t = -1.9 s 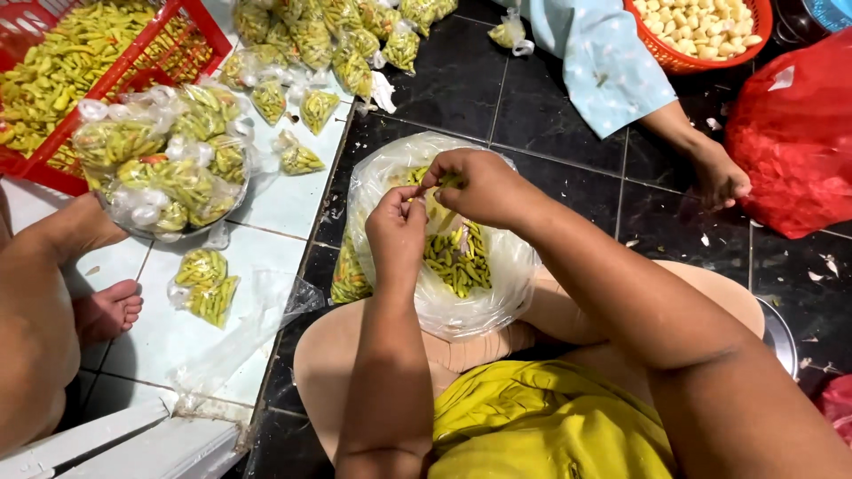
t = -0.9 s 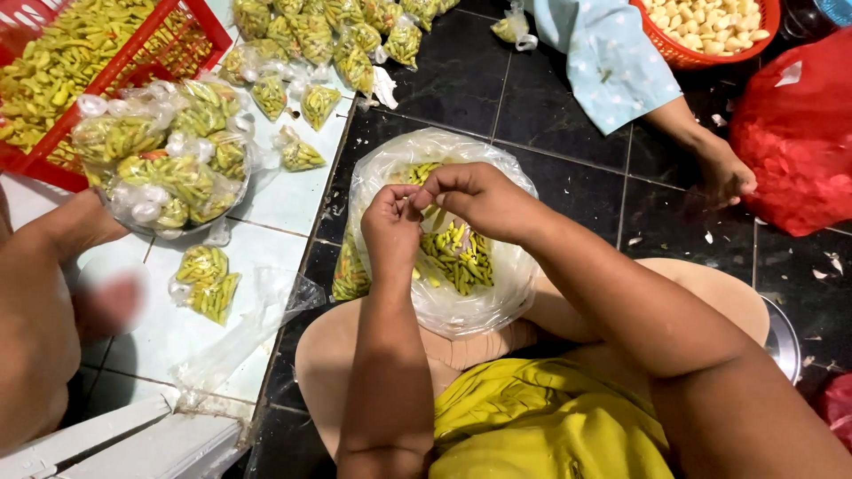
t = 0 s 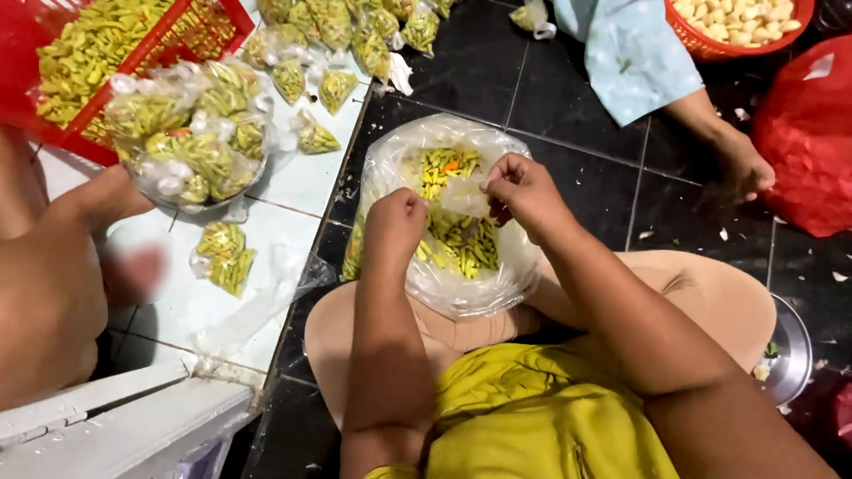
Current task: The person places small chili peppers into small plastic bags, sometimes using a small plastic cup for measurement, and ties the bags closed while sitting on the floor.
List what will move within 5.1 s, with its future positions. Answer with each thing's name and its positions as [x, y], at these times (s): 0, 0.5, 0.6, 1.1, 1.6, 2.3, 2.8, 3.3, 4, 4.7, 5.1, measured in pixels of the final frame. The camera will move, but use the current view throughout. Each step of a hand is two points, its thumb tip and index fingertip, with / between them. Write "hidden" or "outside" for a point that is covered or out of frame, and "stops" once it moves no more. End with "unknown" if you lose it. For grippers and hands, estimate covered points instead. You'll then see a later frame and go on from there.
small clear plastic bag of chilies: [459, 202] [446, 219] [436, 222] [424, 200] [424, 196] [510, 242] [481, 294] [474, 288] [447, 273] [484, 292] [477, 272]
left hand: [423, 204]/[422, 211] [448, 226]/[426, 225] [471, 228]/[436, 225] [421, 203]/[424, 197] [423, 185]/[425, 192] [547, 302]/[553, 272] [533, 290]/[539, 299] [524, 331]/[510, 333] [456, 315]/[451, 310] [522, 318]/[523, 313] [523, 281]/[531, 272]
right hand: [488, 186]/[489, 185] [493, 220]/[495, 216] [484, 227]/[486, 221] [475, 199]/[472, 200] [470, 261]/[461, 235] [595, 147]/[580, 147] [703, 125]/[691, 117] [596, 196]/[575, 215] [544, 309]/[546, 319] [555, 288]/[549, 299] [541, 339]/[551, 314]

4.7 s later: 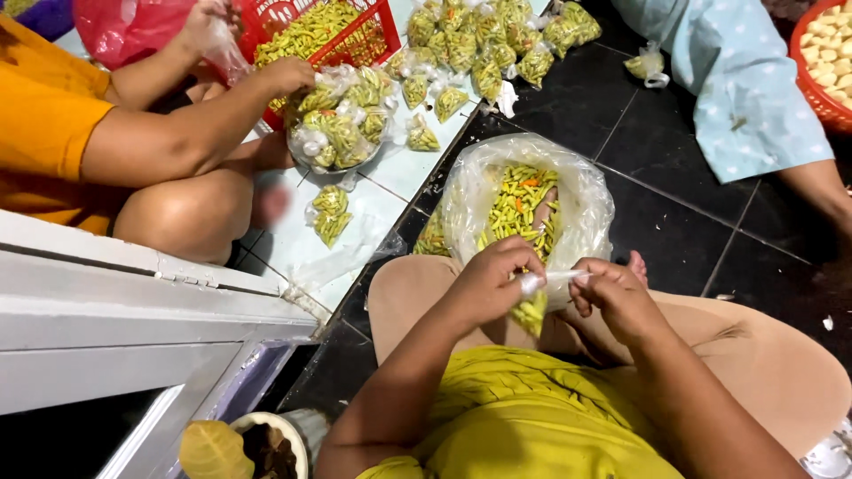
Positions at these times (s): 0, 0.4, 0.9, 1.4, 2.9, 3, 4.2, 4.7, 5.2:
small clear plastic bag of chilies: [531, 301] [527, 282] [535, 283] [546, 294] [384, 172] stops
left hand: [536, 283]/[538, 279] [550, 264]/[559, 257] [568, 276]/[566, 273] [569, 293]/[564, 306] [401, 217]/[392, 208] [399, 218]/[389, 210] [367, 214]/[341, 212] [358, 211]/[363, 217] [340, 158]/[313, 164]
right hand: [579, 279]/[574, 290] [548, 303]/[563, 286] [583, 280]/[592, 286] [577, 289]/[583, 295] [583, 312]/[581, 310] [590, 296]/[590, 293] [538, 312]/[536, 269] stops

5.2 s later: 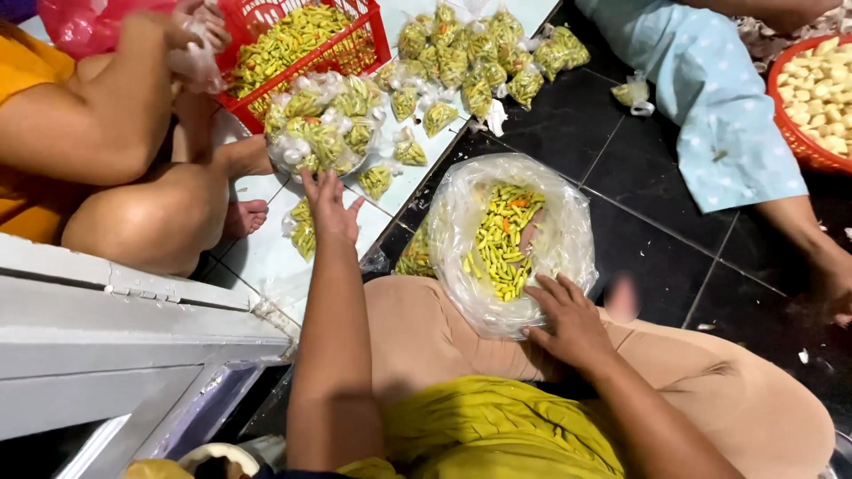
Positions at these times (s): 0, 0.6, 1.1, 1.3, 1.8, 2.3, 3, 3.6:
bunch of empty clear plastic bags: hidden hidden [416, 139] [416, 211] [397, 242] [371, 273] [419, 227] hidden
left hand: [330, 166]/[301, 170] [329, 137]/[292, 136] [392, 184]/[370, 196] [417, 259]/[411, 265] [395, 250]/[361, 215] [352, 319]/[342, 312] [409, 257]/[400, 251] [393, 249]/[396, 242]
right hand: [524, 334]/[524, 290] [523, 332]/[522, 288] [527, 332]/[525, 287] [527, 330]/[525, 287] [529, 333]/[526, 290] [529, 336]/[527, 292] [411, 452]/[402, 433] [509, 365]/[502, 351]

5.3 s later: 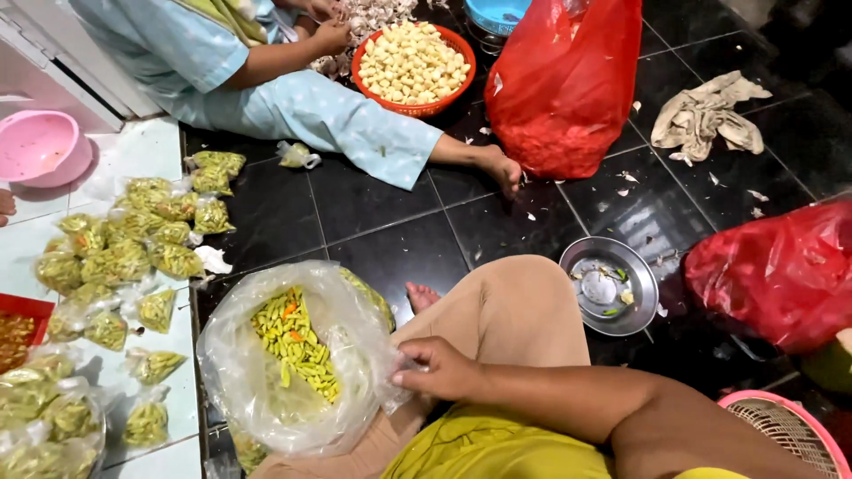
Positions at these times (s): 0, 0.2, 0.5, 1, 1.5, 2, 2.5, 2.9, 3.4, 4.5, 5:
small clear plastic bag of chilies: hidden [339, 454] [373, 434] [361, 435] [365, 426] [354, 443] [349, 432] [333, 434] [334, 435] [225, 366] [188, 378]
large clear plastic bag of loose chilies: [298, 357] [295, 355] [280, 362] stops
right hand: [400, 381]/[400, 379] [360, 434]/[366, 431] [368, 424]/[377, 426] [368, 413]/[359, 419] [394, 413]/[393, 418] [370, 413]/[359, 395] [363, 406]/[368, 405] [360, 423]/[364, 418] [365, 431]/[354, 413] [268, 358]/[267, 361] [278, 404]/[268, 381]

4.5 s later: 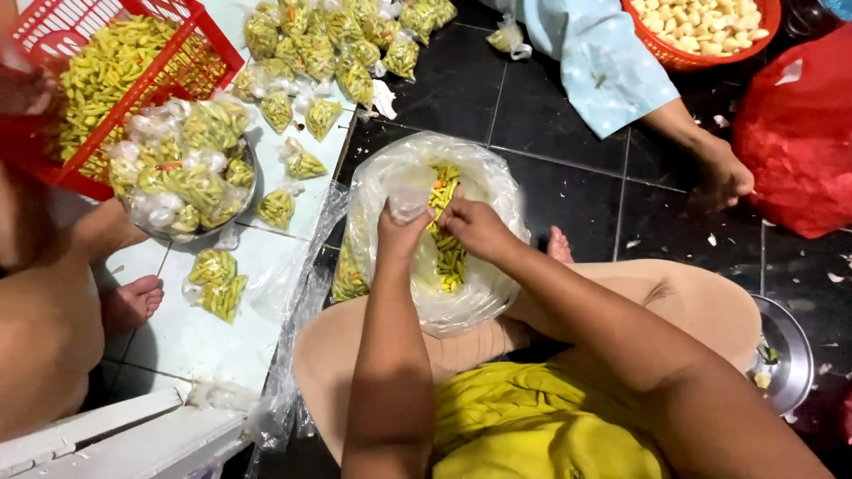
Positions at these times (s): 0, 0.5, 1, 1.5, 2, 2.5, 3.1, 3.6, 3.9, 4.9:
small clear plastic bag of chilies: [409, 200] [377, 189] [399, 194] [422, 206] [419, 201] [403, 197] [418, 209] [406, 205] [408, 197] [433, 204]
left hand: [434, 211]/[405, 187] [415, 209]/[376, 183] [430, 213]/[399, 185] [451, 218]/[425, 190] [440, 212]/[416, 185] [433, 223]/[403, 178] [451, 231]/[426, 189] [438, 220]/[407, 179] [437, 219]/[401, 171] [449, 235]/[434, 183]
right hand: [449, 217]/[445, 219] [422, 259]/[419, 233] [447, 209]/[446, 192] [429, 197]/[420, 182] [450, 190]/[439, 177] [422, 330]/[420, 320] [440, 211]/[425, 188] [445, 180]/[435, 176] [443, 273]/[438, 252] [463, 194]/[466, 187]

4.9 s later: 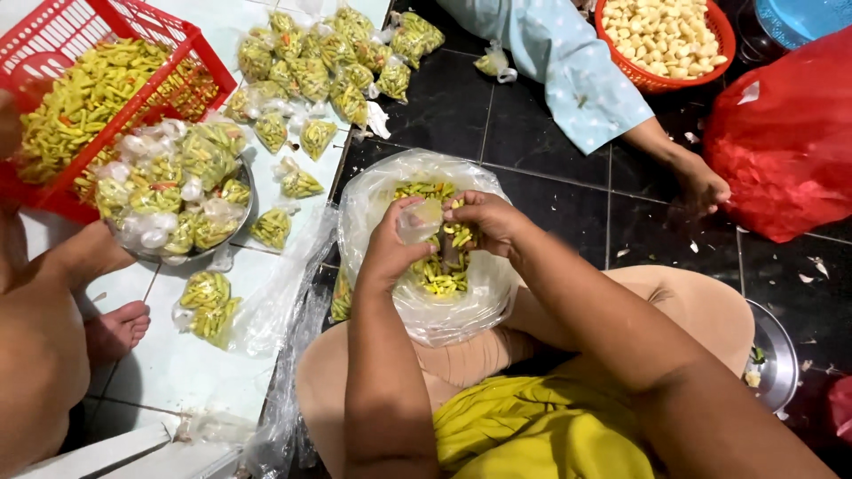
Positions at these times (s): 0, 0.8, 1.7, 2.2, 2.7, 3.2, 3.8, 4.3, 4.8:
small clear plastic bag of chilies: [419, 221] [420, 227] [412, 237] [418, 232] [419, 226] [417, 219] [428, 213] [441, 214] [472, 227]
left hand: [437, 252]/[419, 200] [442, 250]/[420, 206] [417, 231]/[405, 211] [408, 219]/[405, 220] [410, 215]/[411, 220] [396, 215]/[399, 212] [402, 225]/[400, 188] [435, 225]/[442, 213] [466, 254]/[458, 252]
right hand: [449, 210]/[451, 203] [427, 209]/[412, 192] [436, 302]/[428, 288] [458, 242]/[451, 224] [429, 221]/[423, 203] [445, 196]/[436, 186] [451, 193]/[451, 195] [436, 234]/[436, 208] [541, 122]/[545, 122]

